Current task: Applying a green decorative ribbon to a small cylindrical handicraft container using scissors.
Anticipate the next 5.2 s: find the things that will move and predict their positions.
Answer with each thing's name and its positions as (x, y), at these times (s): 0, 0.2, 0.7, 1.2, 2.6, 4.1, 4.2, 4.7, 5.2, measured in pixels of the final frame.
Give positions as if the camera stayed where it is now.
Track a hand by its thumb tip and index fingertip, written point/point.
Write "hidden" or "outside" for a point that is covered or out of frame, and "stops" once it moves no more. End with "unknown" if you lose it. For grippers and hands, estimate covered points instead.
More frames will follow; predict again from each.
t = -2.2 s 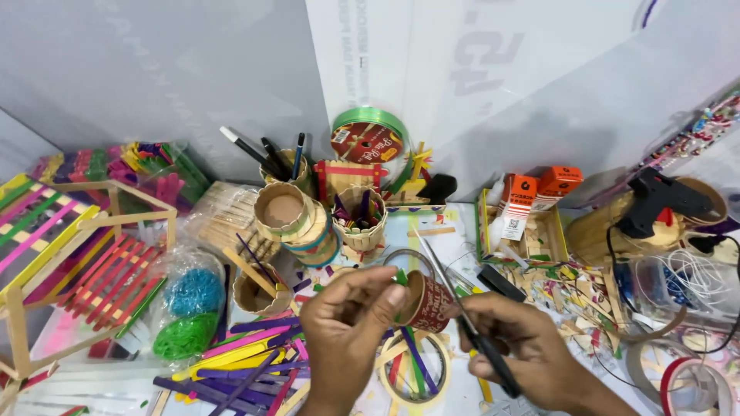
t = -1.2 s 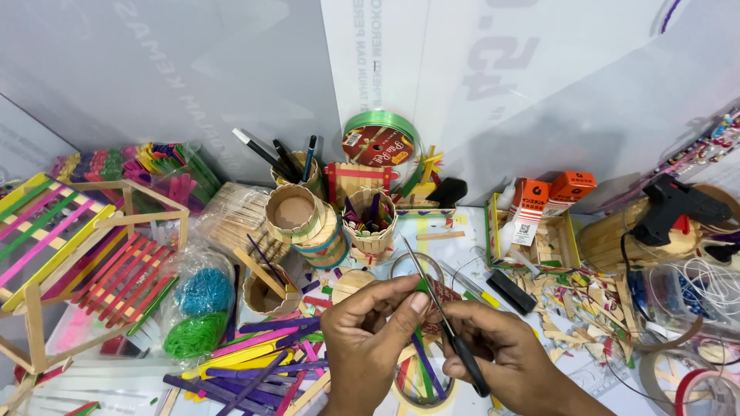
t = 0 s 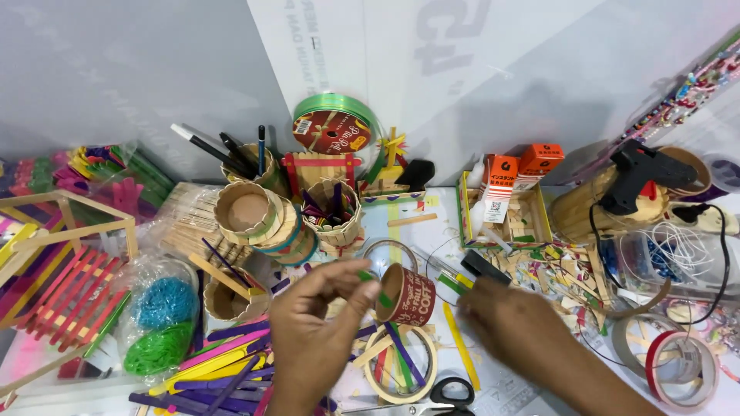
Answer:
small maroon printed paper cup: (407, 297) (407, 297) (411, 293) (392, 260) (366, 234) (355, 229) (356, 228) (369, 238) (371, 239)
short pointed green strip: (377, 291) (411, 319) (400, 302) (389, 284) (364, 272) (363, 247) (364, 246) (382, 256) (383, 258)
short pointed green strip: (451, 283) (451, 283) (450, 282) (449, 281) (393, 268) (413, 235) (406, 234) (387, 236) (390, 235)
left hand: (376, 286)/(369, 264) (410, 309)/(411, 294) (425, 314)/(425, 313) (375, 276)/(370, 260) (366, 276)/(332, 252) (350, 271)/(304, 232) (351, 270)/(305, 231) (373, 276)/(330, 236) (374, 277)/(331, 238)
right hand: (467, 314)/(461, 316) (457, 298)/(454, 286) (459, 292)/(461, 284) (458, 289)/(459, 288) (379, 269)/(384, 268) (413, 236)/(416, 236) (414, 236)/(411, 228) (399, 240)/(402, 232) (399, 241)/(399, 232)

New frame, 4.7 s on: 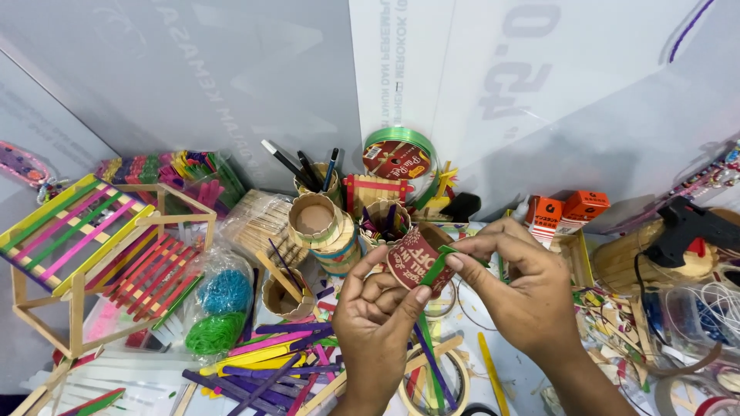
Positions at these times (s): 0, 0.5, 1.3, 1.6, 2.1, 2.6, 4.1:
small maroon printed paper cup: (419, 257) (421, 257) (411, 251) (404, 247) (403, 250) (402, 252) (409, 262)
short pointed green strip: (432, 272) (433, 273) (419, 261) (412, 259) (412, 259) (412, 258) (426, 276)
short pointed green strip: (447, 250) (450, 249) (443, 255) (427, 271) (422, 268) (422, 266) (434, 275)
left hand: (425, 288)/(386, 249) (425, 290)/(387, 251) (408, 280)/(376, 247) (404, 280)/(369, 245) (406, 280)/(368, 245) (407, 281)/(369, 245) (412, 283)/(374, 230)
right hand: (453, 258)/(455, 251) (452, 259)/(453, 251) (450, 269)/(450, 265) (428, 280)/(438, 269) (421, 273)/(439, 244) (423, 273)/(424, 238) (425, 286)/(431, 282)

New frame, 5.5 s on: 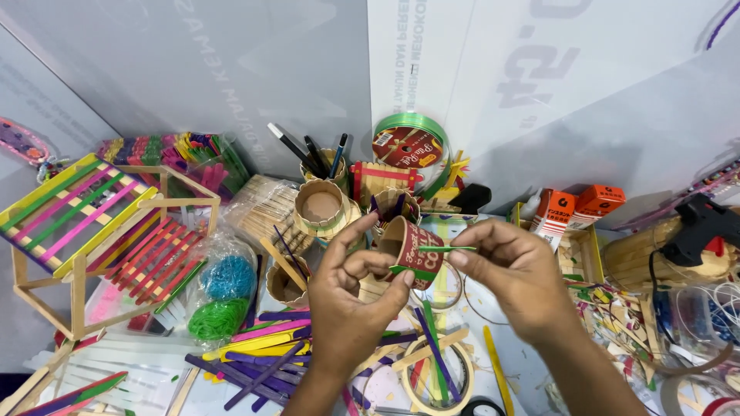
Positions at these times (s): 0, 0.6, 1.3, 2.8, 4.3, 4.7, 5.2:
small maroon printed paper cup: (410, 251) (442, 308) (441, 318) (440, 248) (428, 240) stops
short pointed green strip: (416, 274) (434, 322) (432, 325) (448, 258) (431, 253) stops
short pointed green strip: (445, 248) (460, 305) (443, 323) (456, 264) (444, 258) stops
left hand: (410, 274)/(373, 214) (435, 322)/(427, 240) (430, 326)/(424, 236) (445, 287)/(442, 281) (422, 275)/(421, 263) stops
right hand: (452, 258)/(454, 249) (459, 289)/(434, 275) (436, 315)/(412, 302) (469, 244)/(469, 234) (472, 246)/(470, 214) (460, 254)/(456, 227) (458, 253)/(458, 228)

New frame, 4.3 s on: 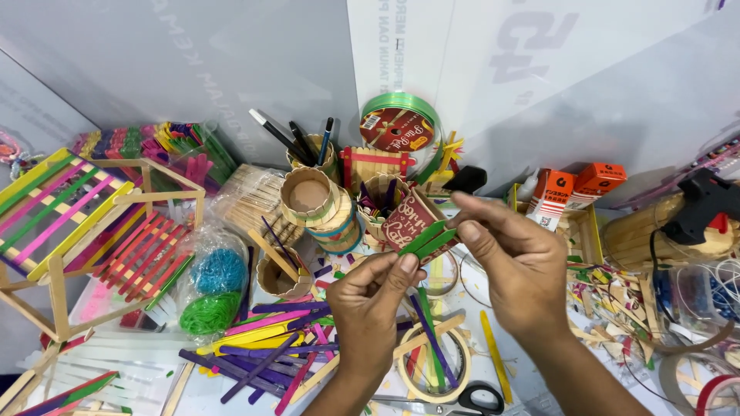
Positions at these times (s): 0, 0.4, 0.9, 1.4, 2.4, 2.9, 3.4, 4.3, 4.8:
short pointed green strip: (421, 239) (424, 240) (426, 241) (425, 241) (428, 242) (437, 247) (433, 250) (436, 247) (440, 243)
left hand: (412, 262)/(411, 249) (415, 263)/(412, 250) (416, 265)/(415, 252) (417, 265)/(417, 253) (418, 266)/(419, 257) (419, 267)/(427, 262) (417, 268)/(424, 273) (420, 269)/(425, 264) (414, 267)/(419, 255)
right hand: (462, 230)/(461, 197) (450, 239)/(445, 211) (448, 238)/(448, 212) (457, 235)/(450, 211) (454, 228)/(447, 221) (460, 228)/(459, 223) (455, 237)/(455, 230) (458, 234)/(457, 229) (462, 228)/(464, 226)

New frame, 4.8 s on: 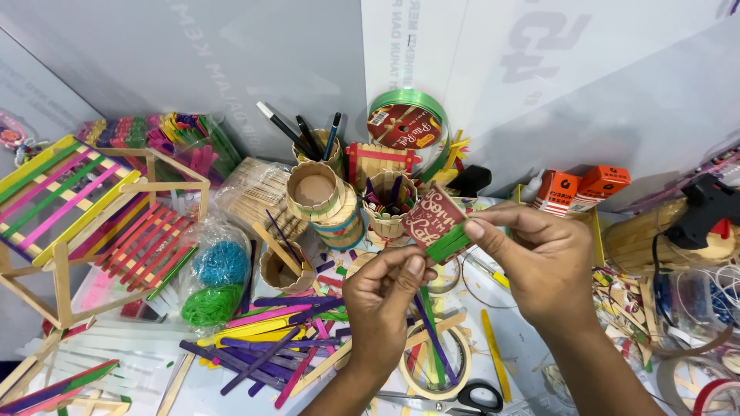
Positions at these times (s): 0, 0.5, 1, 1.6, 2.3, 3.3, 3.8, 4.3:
small maroon printed paper cup: (436, 224) (433, 227) (434, 228) (426, 228) (432, 232) (441, 243) (451, 251) (454, 253)
short pointed green strip: (445, 239) (441, 241) (442, 242) (433, 240) (439, 246) (434, 250) (433, 253) (438, 257)
short pointed green strip: (452, 246) (448, 248) (449, 249) (442, 247) (450, 250) (444, 259) (440, 264) (445, 267)
left hand: (419, 263)/(425, 251) (429, 267)/(428, 262) (427, 267)/(431, 260) (423, 262)/(429, 271) (426, 266)/(436, 266) (416, 264)/(417, 273) (414, 266)/(420, 271) (418, 267)/(414, 282)
right hand: (468, 225)/(470, 223) (466, 227)/(464, 227) (465, 228)/(466, 223) (465, 237)/(460, 227) (446, 250)/(446, 250) (474, 274)/(470, 251) (508, 242)/(497, 253) (509, 235)/(491, 254)

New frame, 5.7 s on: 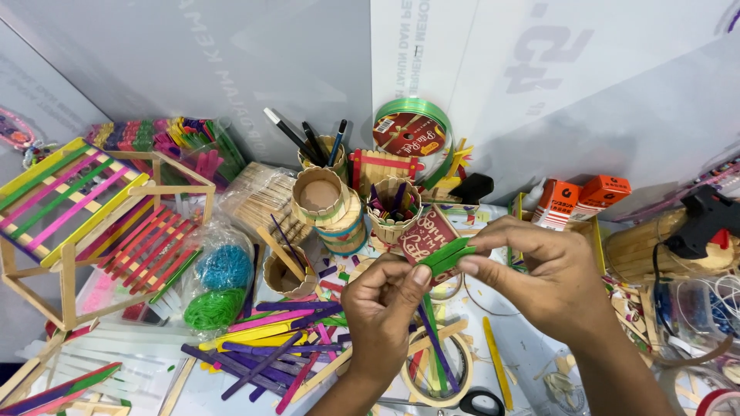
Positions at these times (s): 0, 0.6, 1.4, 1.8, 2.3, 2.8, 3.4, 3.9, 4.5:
small maroon printed paper cup: (431, 242) (431, 235) (416, 234) (417, 234) (411, 234) (418, 238) (425, 241) stops
short pointed green strip: (443, 253) (445, 255) (469, 234) (453, 239) (440, 237) (447, 240) stops
short pointed green strip: (451, 260) (451, 261) (470, 248) (435, 267) (458, 249) (461, 246) (459, 251) (459, 249) (453, 247)
left hand: (424, 271)/(424, 281) (423, 271)/(427, 274) (398, 256)/(407, 275) (400, 257)/(410, 266) (403, 256)/(408, 273) (411, 257)/(415, 277) (417, 259)/(427, 272) (419, 259)/(428, 259) (417, 258)/(426, 255)
right hand: (463, 263)/(466, 256) (467, 248)/(473, 240) (498, 233)/(500, 223) (459, 251)/(461, 242) (483, 236)/(482, 227) (475, 240)/(477, 238) (468, 245)/(466, 240) (468, 243)/(464, 242) (462, 241)/(450, 240)

